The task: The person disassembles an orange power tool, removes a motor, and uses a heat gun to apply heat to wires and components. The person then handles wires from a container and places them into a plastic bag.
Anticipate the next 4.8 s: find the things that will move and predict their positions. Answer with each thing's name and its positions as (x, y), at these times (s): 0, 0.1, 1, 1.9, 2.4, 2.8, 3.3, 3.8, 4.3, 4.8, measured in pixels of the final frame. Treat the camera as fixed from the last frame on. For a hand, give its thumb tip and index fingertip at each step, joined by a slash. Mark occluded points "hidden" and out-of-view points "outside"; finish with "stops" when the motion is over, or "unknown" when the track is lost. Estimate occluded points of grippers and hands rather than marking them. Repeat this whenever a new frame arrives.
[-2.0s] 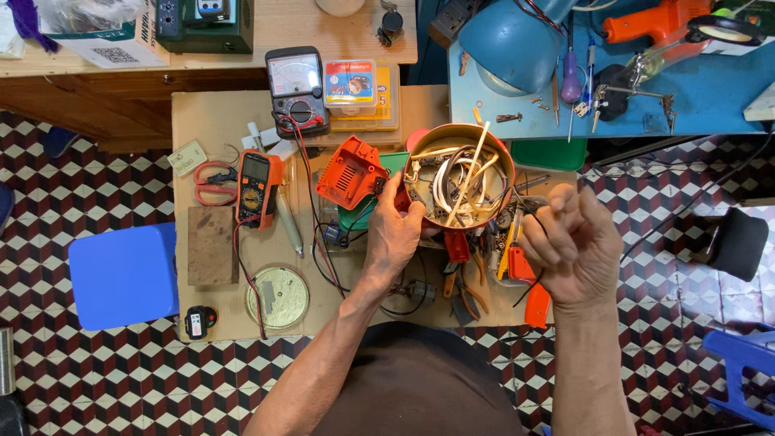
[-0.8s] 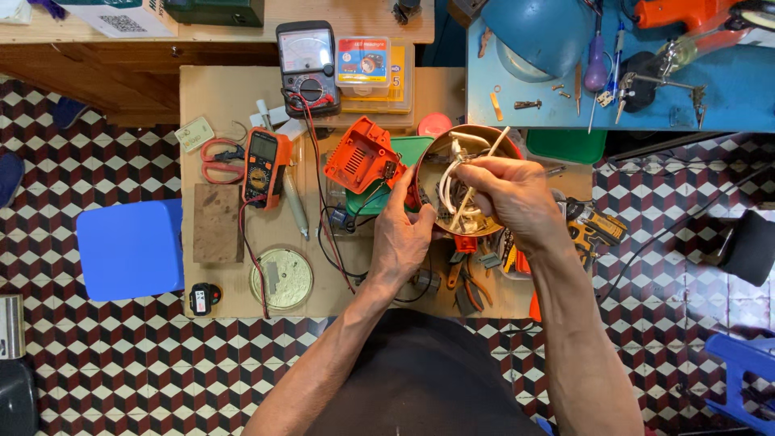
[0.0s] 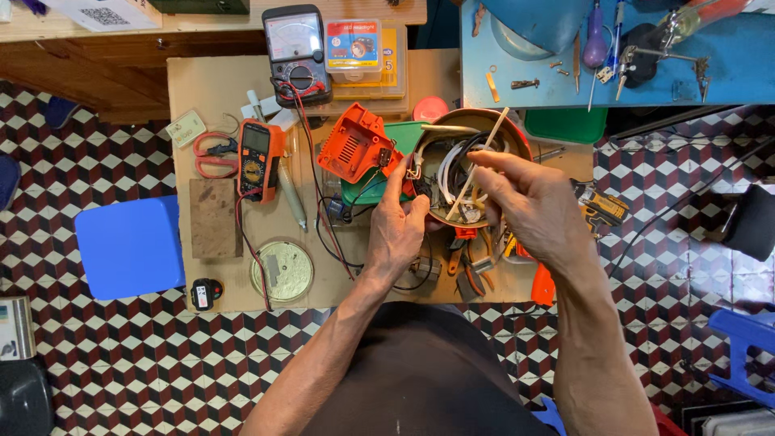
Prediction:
round red tin of wire scraps: (472, 167) (467, 167) (150, 126) (184, 53) stops
thin black wire: hidden hidden hidden (294, 183) (450, 267) (504, 264) (641, 351) (675, 318) outside hidden
left hand: (421, 197)/(409, 153) (418, 197)/(405, 153) (129, 152)/(113, 130) (233, 117)/(247, 91) (430, 268)/(433, 261) (423, 234)/(421, 225) (551, 347)/(543, 342) (666, 296)/(654, 295) outside outside
right hand: (481, 173)/(471, 160) (497, 173)/(483, 163) (329, 197)/(332, 171) (308, 213)/(306, 177) (477, 298)/(465, 272) (585, 331)/(567, 330) outside/(761, 359) (713, 345)/(679, 324) outside outside

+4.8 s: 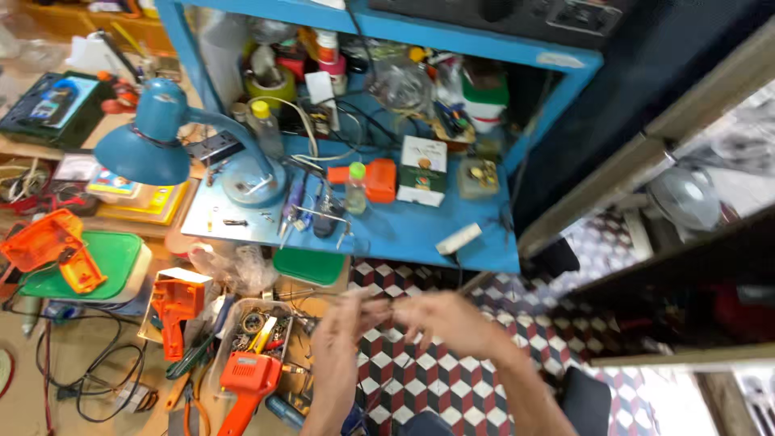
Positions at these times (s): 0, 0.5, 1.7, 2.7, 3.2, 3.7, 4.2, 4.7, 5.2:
clear plastic bag of wires: (402, 85) (386, 91) (402, 180) outside outside outside outside outside outside
left hand: (347, 302)/(370, 293) (376, 267)/(387, 261) (383, 334)/(401, 345) outside outside outside outside outside outside
right hand: (409, 305)/(399, 311) (409, 96)/(409, 98) (438, 176)/(425, 158) outside outside outside outside outside outside

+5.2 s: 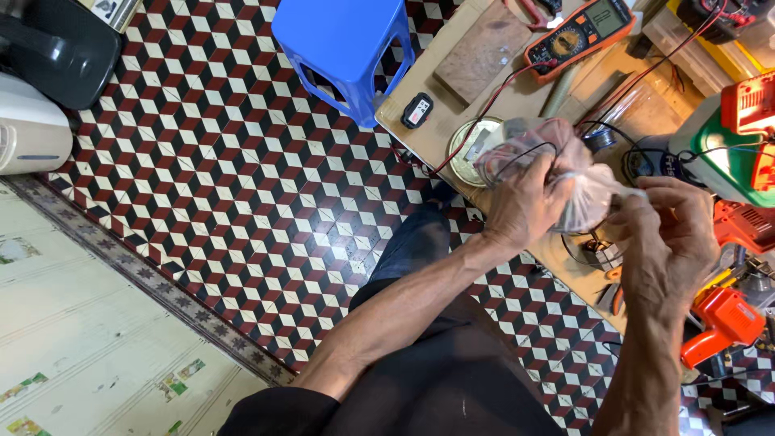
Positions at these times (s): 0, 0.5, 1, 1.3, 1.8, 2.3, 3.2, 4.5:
thin black wire: (536, 148) (596, 175) (581, 227) (554, 285) (454, 314) (438, 191) hidden (473, 33)
clear plastic bag of wires: (545, 172) (584, 187) (595, 220) (534, 312) (515, 362) (515, 267) (516, 76) (519, 107)
left hand: (579, 183)/(565, 173) (650, 224)/(642, 202) (620, 271)/(619, 250) (560, 330)/(568, 304) (476, 324)/(475, 319) (457, 199)/(457, 204) (520, 90)/(517, 98) (454, 88)/(461, 55)
right hand: (628, 199)/(629, 202) (645, 221)/(648, 211) (637, 265)/(644, 269) (597, 336)/(604, 328) (568, 388)/(571, 380) (613, 326)/(584, 322) (544, 163)/(535, 166) (582, 97)/(571, 98)

